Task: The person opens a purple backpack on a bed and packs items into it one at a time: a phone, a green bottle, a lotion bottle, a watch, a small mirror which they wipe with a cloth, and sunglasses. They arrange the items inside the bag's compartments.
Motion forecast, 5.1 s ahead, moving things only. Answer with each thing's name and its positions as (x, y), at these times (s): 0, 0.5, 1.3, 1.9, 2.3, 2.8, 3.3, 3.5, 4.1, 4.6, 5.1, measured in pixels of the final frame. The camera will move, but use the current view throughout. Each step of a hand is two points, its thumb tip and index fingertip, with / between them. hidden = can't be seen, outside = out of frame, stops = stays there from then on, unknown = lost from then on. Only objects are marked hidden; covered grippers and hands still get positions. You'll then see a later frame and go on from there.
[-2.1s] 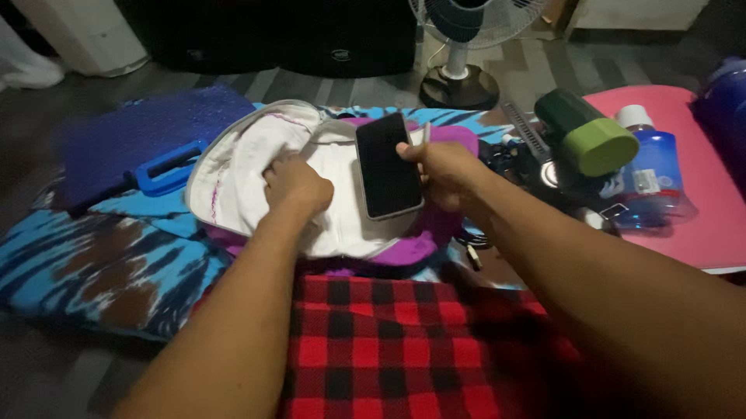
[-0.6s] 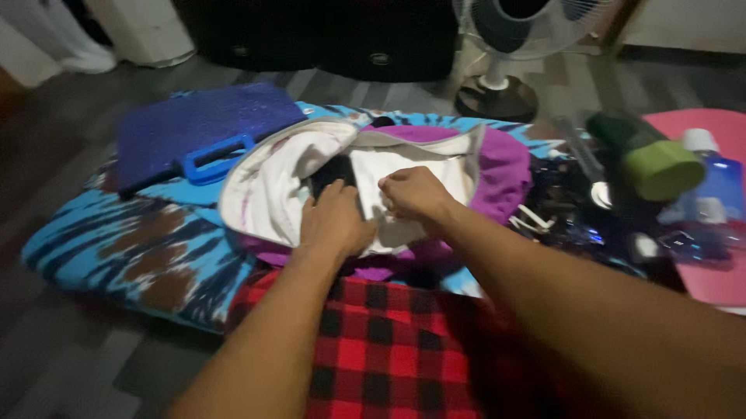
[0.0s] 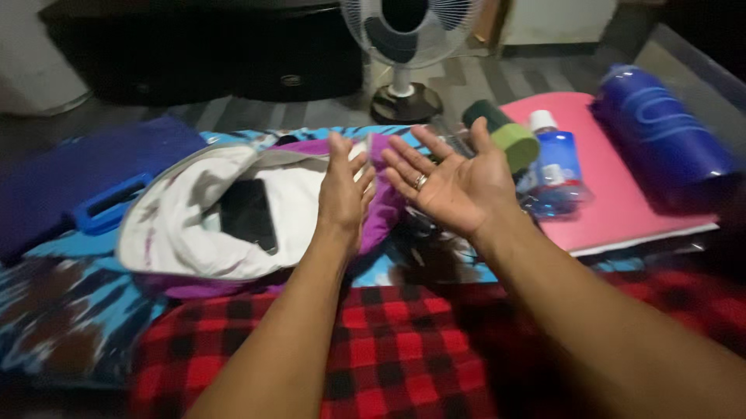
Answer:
dark green bottle with lime cap: (501, 133) (502, 133) (503, 133) (460, 82) (362, 116) (312, 123) (338, 152) (330, 174) (331, 169) (339, 166) (340, 163)
left hand: (333, 140)/(351, 144) (423, 108)/(427, 116) (503, 140)/(496, 146) (458, 110)/(446, 107) (372, 135)/(366, 128) (342, 174)/(296, 126) (290, 189)/(303, 142) (292, 181)/(293, 142) (308, 180)/(307, 162) (280, 160)/(276, 160) (255, 180)/(229, 143)
right hand: (483, 120)/(410, 128) (562, 91)/(493, 103) (524, 132)/(521, 135) (510, 109)/(504, 92) (402, 128)/(392, 115) (353, 113)/(332, 155) (374, 112)/(345, 145) (357, 160)/(343, 164) (373, 125)/(374, 140) (377, 148)/(384, 151) (369, 156)/(398, 156)

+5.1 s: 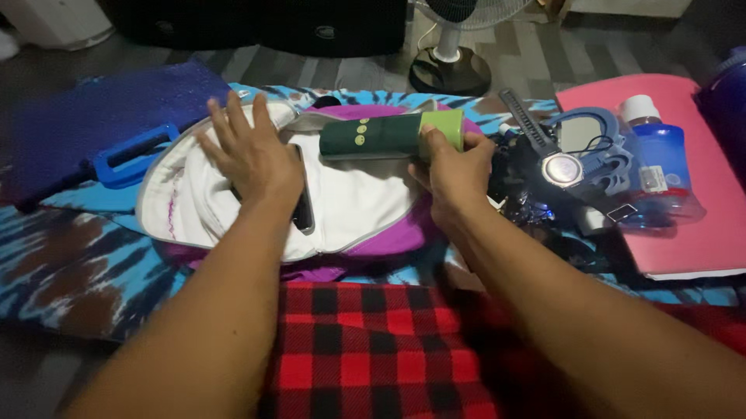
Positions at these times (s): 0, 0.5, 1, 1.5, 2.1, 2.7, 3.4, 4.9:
dark green bottle with lime cap: (392, 136) (350, 123) (293, 121) (298, 136) (301, 126) stops
blue mouthwash bottle: (657, 161) (657, 161) (657, 161) (657, 161) (657, 161) (659, 161) (661, 162) (554, 90)
left hand: (287, 147)/(260, 100) (255, 95)/(252, 89) (244, 77)/(240, 69) (271, 111)/(266, 100) (301, 145)/(269, 100) (540, 154)/(517, 120) (664, 168)/(625, 137) (548, 100)/(531, 95)
right hand: (427, 130)/(458, 132) (378, 111)/(412, 121) (312, 105)/(323, 121) (315, 120)/(339, 133) (403, 146)/(409, 150) (609, 128)/(618, 116) (664, 149)/(708, 131) (605, 44)/(584, 56)

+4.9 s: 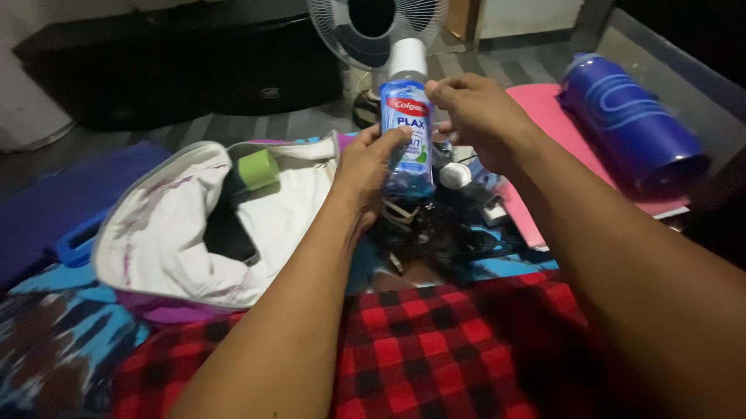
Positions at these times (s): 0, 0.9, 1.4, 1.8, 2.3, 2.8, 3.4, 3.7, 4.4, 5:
black smartphone: (228, 230) (228, 230) (228, 230) (228, 230) (222, 232) (226, 219) (264, 212) stops
blue mouthwash bottle: (406, 122) (316, 182) (315, 185) (293, 188) (296, 201) (307, 163) (324, 167) (295, 178) (226, 209) (201, 227)
purple backpack with white lining: (227, 229) (227, 229) (227, 229) (235, 228) (235, 230) (235, 230) (235, 230) (234, 231) (249, 231) (249, 233)
left hand: (404, 130)/(401, 127) (255, 203)/(238, 193) (262, 220)/(236, 194) (236, 222)/(224, 205) (260, 244)/(178, 221) (259, 256)/(208, 201) (250, 237)/(267, 186) (222, 198)/(195, 167) (155, 204)/(148, 203) (172, 204)/(164, 203)
right hand: (430, 86)/(427, 94) (331, 161)/(353, 148) (323, 173)/(346, 170) (309, 172)/(317, 175) (314, 186)/(321, 191) (326, 147)/(353, 146) (344, 149)/(370, 151) (316, 166)/(354, 148) (243, 196)/(282, 181) (229, 222)/(252, 227)

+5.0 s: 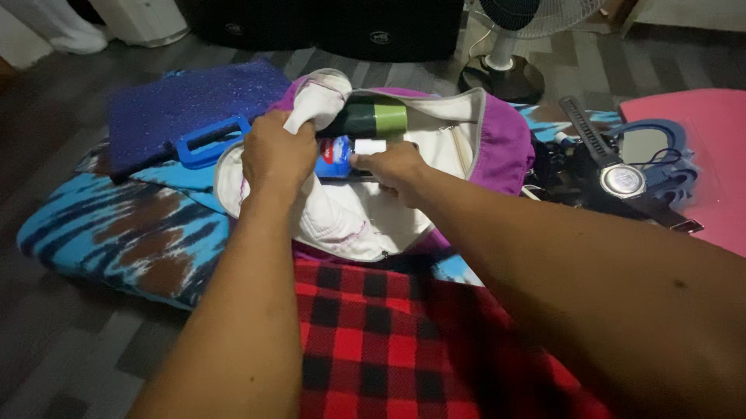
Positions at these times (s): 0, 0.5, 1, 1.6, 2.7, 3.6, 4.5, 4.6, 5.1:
blue mouthwash bottle: (332, 156) (347, 151) stops
black wristwatch: (622, 180) (622, 180) (622, 180) (622, 180) (684, 60) (609, 131) (541, 124) (530, 118) (494, 97)
left hand: (310, 123)/(299, 121) (373, 130)/(314, 67) (500, 132)/(456, 44) (605, 179)/(629, 132) (679, 29)/(657, 30) (570, 102)/(576, 114) (505, 88)/(504, 96) (491, 89)/(488, 95) (453, 72)/(450, 82)
right hand: (351, 158)/(371, 169) (402, 136)/(409, 137) (543, 92)/(530, 100) outside/(706, 98) outside (605, 134)/(598, 111) (572, 156)/(552, 147) (567, 157)/(548, 149) (520, 125)/(520, 98)

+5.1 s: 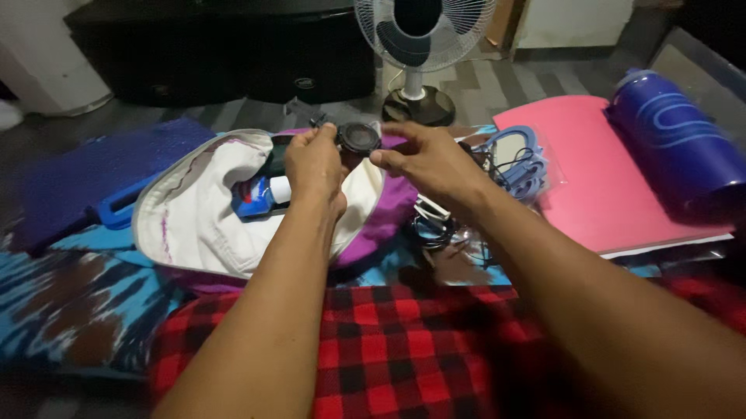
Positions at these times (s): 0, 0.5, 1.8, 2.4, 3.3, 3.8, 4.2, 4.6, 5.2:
black wristwatch: (358, 139) (330, 185) (297, 221) (287, 231) (295, 224) (277, 229) stops
blue-framed hand mirror: (513, 155) (513, 155) (513, 155) (513, 155) (513, 155) (513, 155) (513, 155) (522, 152) (539, 139)
left hand: (329, 122)/(331, 129) (304, 186)/(310, 195) (303, 242)/(289, 210) (291, 240)/(282, 220) (326, 222)/(318, 205) (412, 188)/(402, 173) (488, 177)/(476, 165) (554, 202)/(530, 183) (570, 158)/(553, 157)
right hand: (375, 158)/(380, 137) (341, 204)/(340, 170) (332, 241)/(319, 212) (335, 231)/(327, 221) (352, 206)/(348, 188) (438, 163)/(439, 150) (549, 145)/(555, 135) (572, 157)/(571, 157) (580, 145)/(576, 151)

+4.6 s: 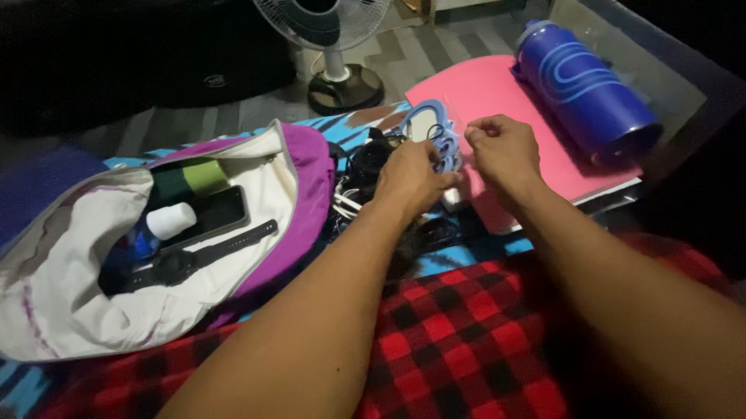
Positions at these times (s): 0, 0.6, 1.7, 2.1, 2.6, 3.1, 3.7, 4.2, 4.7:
blue-framed hand mirror: (428, 129) (438, 115) (390, 102) (320, 153) (319, 166) (318, 169) (297, 156) (303, 165) (303, 164)
small blue and white cloth: hidden hidden hidden hidden (433, 162) (412, 106) (278, 178) (285, 140) (320, 158)
left hand: (458, 182)/(435, 164) (460, 136)/(446, 135) (278, 108)/(305, 120) (297, 161)/(307, 151) (293, 175)/(301, 162) (282, 168)/(296, 157) (231, 150)/(275, 144) (250, 143)/(291, 135) (226, 150)/(279, 141)
right hand: (471, 130)/(471, 129) (472, 118)/(472, 123) (427, 100)/(415, 98) (373, 146)/(371, 153) (425, 166)/(453, 135) (430, 96)/(446, 101) (296, 216)/(274, 188) (298, 185)/(280, 156) (338, 189)/(324, 166)

